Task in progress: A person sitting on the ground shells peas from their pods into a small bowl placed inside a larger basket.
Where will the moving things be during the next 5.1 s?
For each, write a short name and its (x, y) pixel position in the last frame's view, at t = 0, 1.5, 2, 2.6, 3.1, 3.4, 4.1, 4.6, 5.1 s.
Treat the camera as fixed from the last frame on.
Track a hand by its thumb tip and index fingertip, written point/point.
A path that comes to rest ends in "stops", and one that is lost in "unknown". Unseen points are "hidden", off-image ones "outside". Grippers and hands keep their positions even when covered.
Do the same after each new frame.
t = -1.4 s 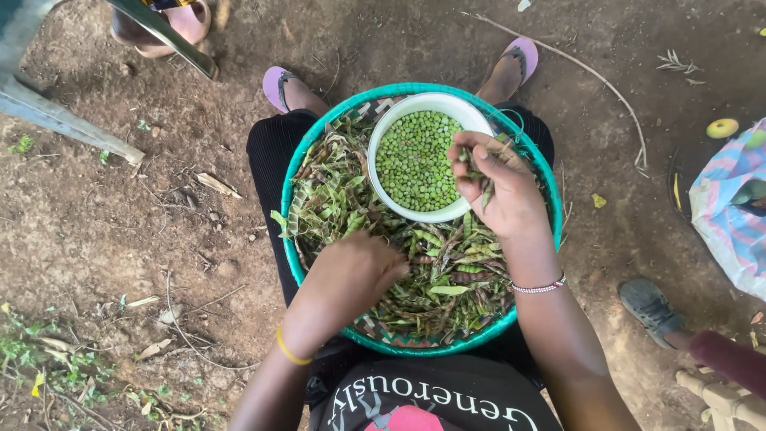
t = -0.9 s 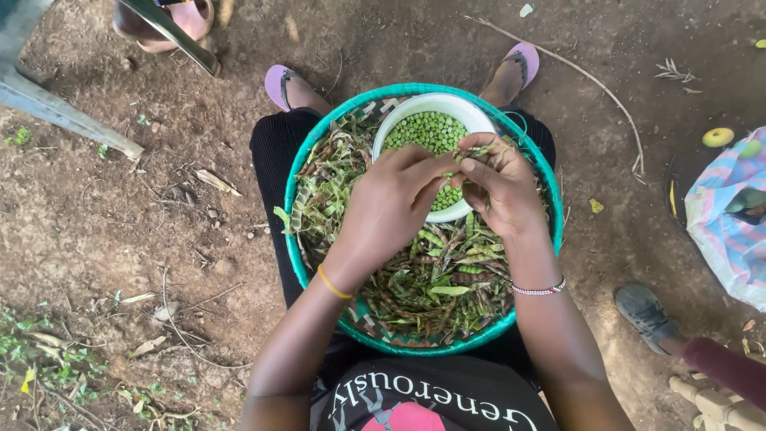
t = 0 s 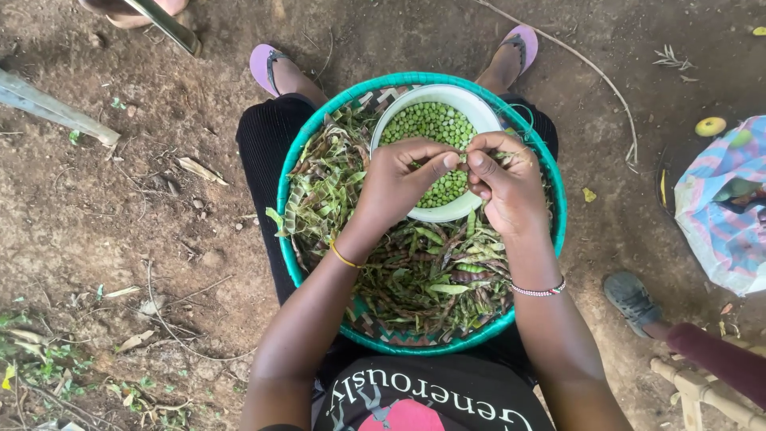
green pea pod: (462, 158) (397, 197) hidden hidden hidden hidden hidden hidden hidden
small bunch of pea pods: (500, 159) (491, 178) (487, 169) (480, 169) (467, 158) (465, 158) (465, 157) (464, 159) (469, 164)
left hand: (450, 155)/(456, 150) (430, 181)/(435, 187) (408, 230)/(427, 232) (451, 160)/(470, 163) (447, 155)/(456, 154) (443, 153)/(452, 154) (447, 154)/(454, 155) (444, 155)/(455, 159) (450, 162)/(462, 180)
right hand: (471, 154)/(472, 151) (489, 154)/(477, 138) (505, 140)/(480, 135) (504, 134)/(448, 135) (473, 161)/(468, 148) (470, 162)/(467, 151) (465, 162)/(466, 150) (463, 163)/(465, 154) (472, 168)/(470, 160)

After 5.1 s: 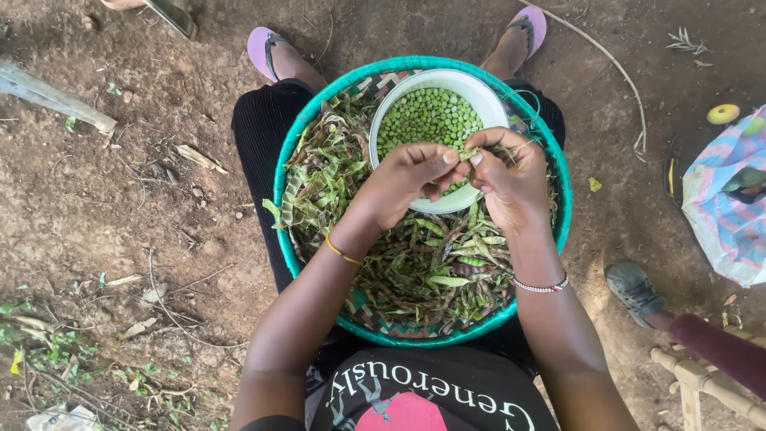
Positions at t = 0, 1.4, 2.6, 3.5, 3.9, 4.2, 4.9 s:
small bunch of pea pods: (469, 154) (461, 147) (452, 142) (450, 147) hidden hidden hidden
left hand: (449, 153)/(461, 172) (447, 150)/(448, 147) (443, 140)/(446, 145) (441, 151)/(447, 150) (434, 155)/(437, 153) (370, 255)/(375, 261) (436, 164)/(467, 152)
right hand: (472, 159)/(470, 150) (471, 140)/(466, 145) (460, 144)/(453, 153) (452, 148)/(453, 142) (460, 141)/(460, 141) (438, 204)/(441, 212) (500, 143)/(468, 128)

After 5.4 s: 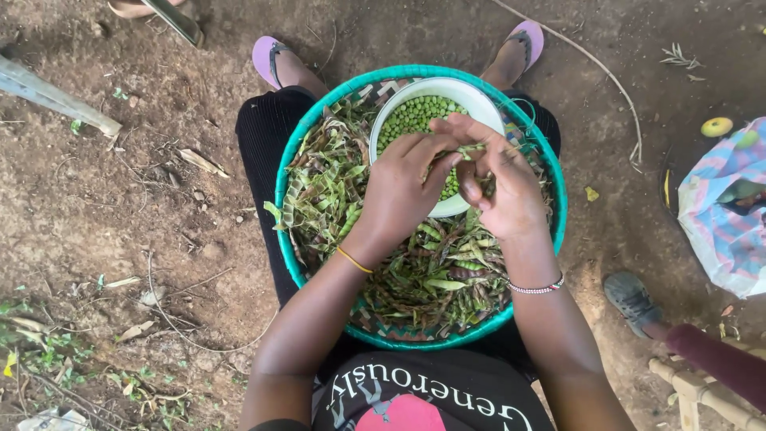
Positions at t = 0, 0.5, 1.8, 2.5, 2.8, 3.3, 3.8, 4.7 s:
green pea pod: (468, 150) (468, 161) (459, 152) (458, 151) (446, 157) (456, 162) (466, 154) (463, 158)
left hand: (455, 153)/(455, 144) (456, 168)/(465, 166) (441, 152)/(452, 150) (438, 147)/(452, 155) (427, 144)/(449, 152) (411, 124)/(417, 159) (445, 287)/(464, 264) (450, 157)/(456, 159)
right hand: (501, 133)/(454, 116) (481, 149)/(469, 157) (467, 153)/(461, 151) (465, 151)/(459, 149) (463, 152)/(455, 153) (486, 145)/(476, 146) (495, 145)/(485, 139) (479, 146)/(467, 151)

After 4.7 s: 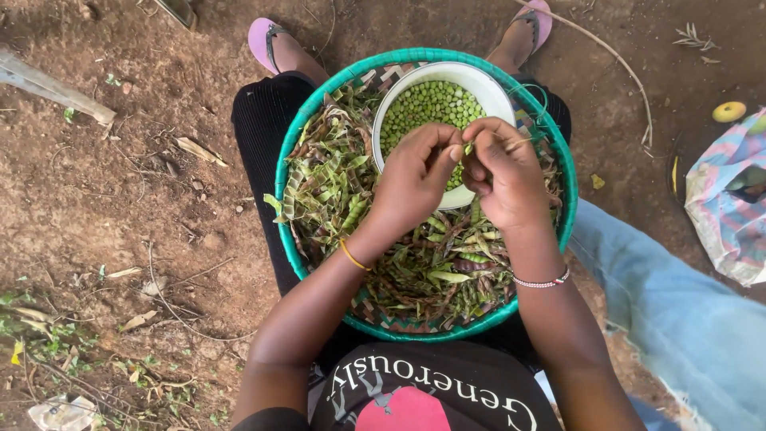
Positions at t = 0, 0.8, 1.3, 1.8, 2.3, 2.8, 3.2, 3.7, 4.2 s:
green pea pod: hidden hidden (442, 139) (434, 130) (465, 134) (466, 152) (465, 142) (471, 134) (467, 144)
left hand: (455, 147)/(461, 149) (424, 131)/(439, 138) (457, 142)/(453, 129) (435, 126)/(450, 144) (439, 131)/(449, 139) (461, 148)/(462, 159) (447, 138)/(453, 149) (451, 135)/(459, 129) (456, 147)/(455, 146)
right hand: (485, 135)/(472, 140) (467, 149)/(462, 140) (463, 149)/(473, 141) (438, 171)/(445, 166) (471, 138)/(464, 128) (480, 138)/(461, 144) (458, 158)/(458, 141) (492, 131)/(494, 128) (476, 146)/(468, 139)

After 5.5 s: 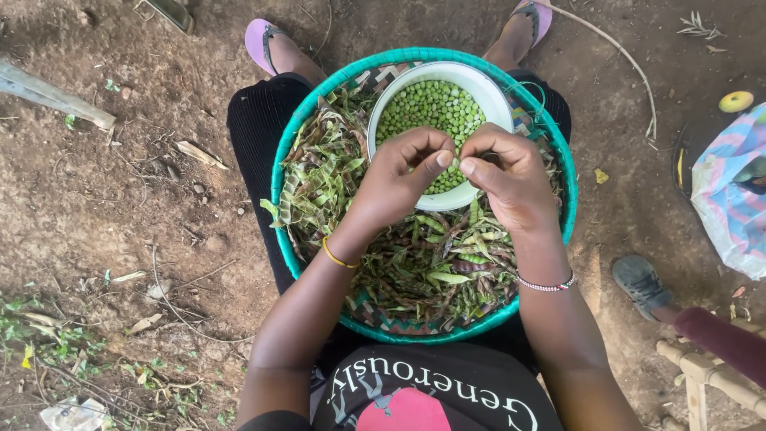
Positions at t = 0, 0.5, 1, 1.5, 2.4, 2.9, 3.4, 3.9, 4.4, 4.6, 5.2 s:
green pea pod: (456, 160) (459, 153) (462, 145) (460, 143) (455, 137) hidden hidden hidden hidden hidden hidden
green pea pod: hidden hidden hidden hidden hidden hidden hidden hidden (485, 134) (477, 136) (459, 142)
left hand: (446, 151)/(454, 160) (448, 146)/(456, 146) (459, 147)/(460, 140) (444, 142)/(455, 140) (446, 138)/(448, 135) (367, 184)/(359, 171) (384, 267)/(383, 258) (385, 279)/(387, 258) (409, 218)/(420, 190) (475, 183)/(481, 150) (443, 141)/(443, 121)
right hand: (462, 162)/(461, 157) (470, 146)/(468, 147) (474, 144)/(472, 144) (473, 136)/(463, 141) (458, 140)/(458, 136) (499, 120)/(488, 119) (502, 109)/(454, 107) (414, 256)/(409, 254) (508, 133)/(478, 125) (530, 112)/(498, 95) (489, 125)/(471, 113)

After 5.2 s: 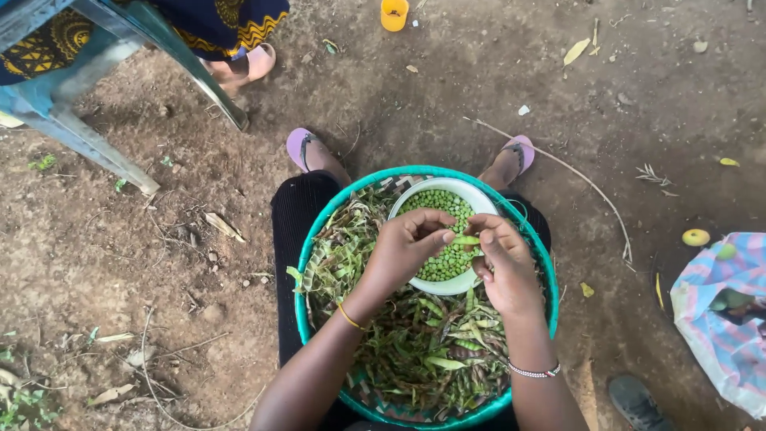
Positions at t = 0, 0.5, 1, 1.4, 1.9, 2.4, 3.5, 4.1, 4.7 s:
left hand: (452, 237)/(452, 222) (456, 235)/(458, 227) (458, 234)/(462, 250) (461, 239)/(463, 252) (463, 235)/(470, 248) (445, 223)/(450, 224) (466, 245)/(470, 244) (462, 234)/(469, 239) (460, 241)/(463, 240)
right hand: (488, 229)/(473, 219) (474, 236)/(471, 230) (467, 238)/(468, 234) (468, 243)/(469, 241) (487, 235)/(474, 236) (454, 256)/(463, 236) (482, 230)/(477, 231) stops

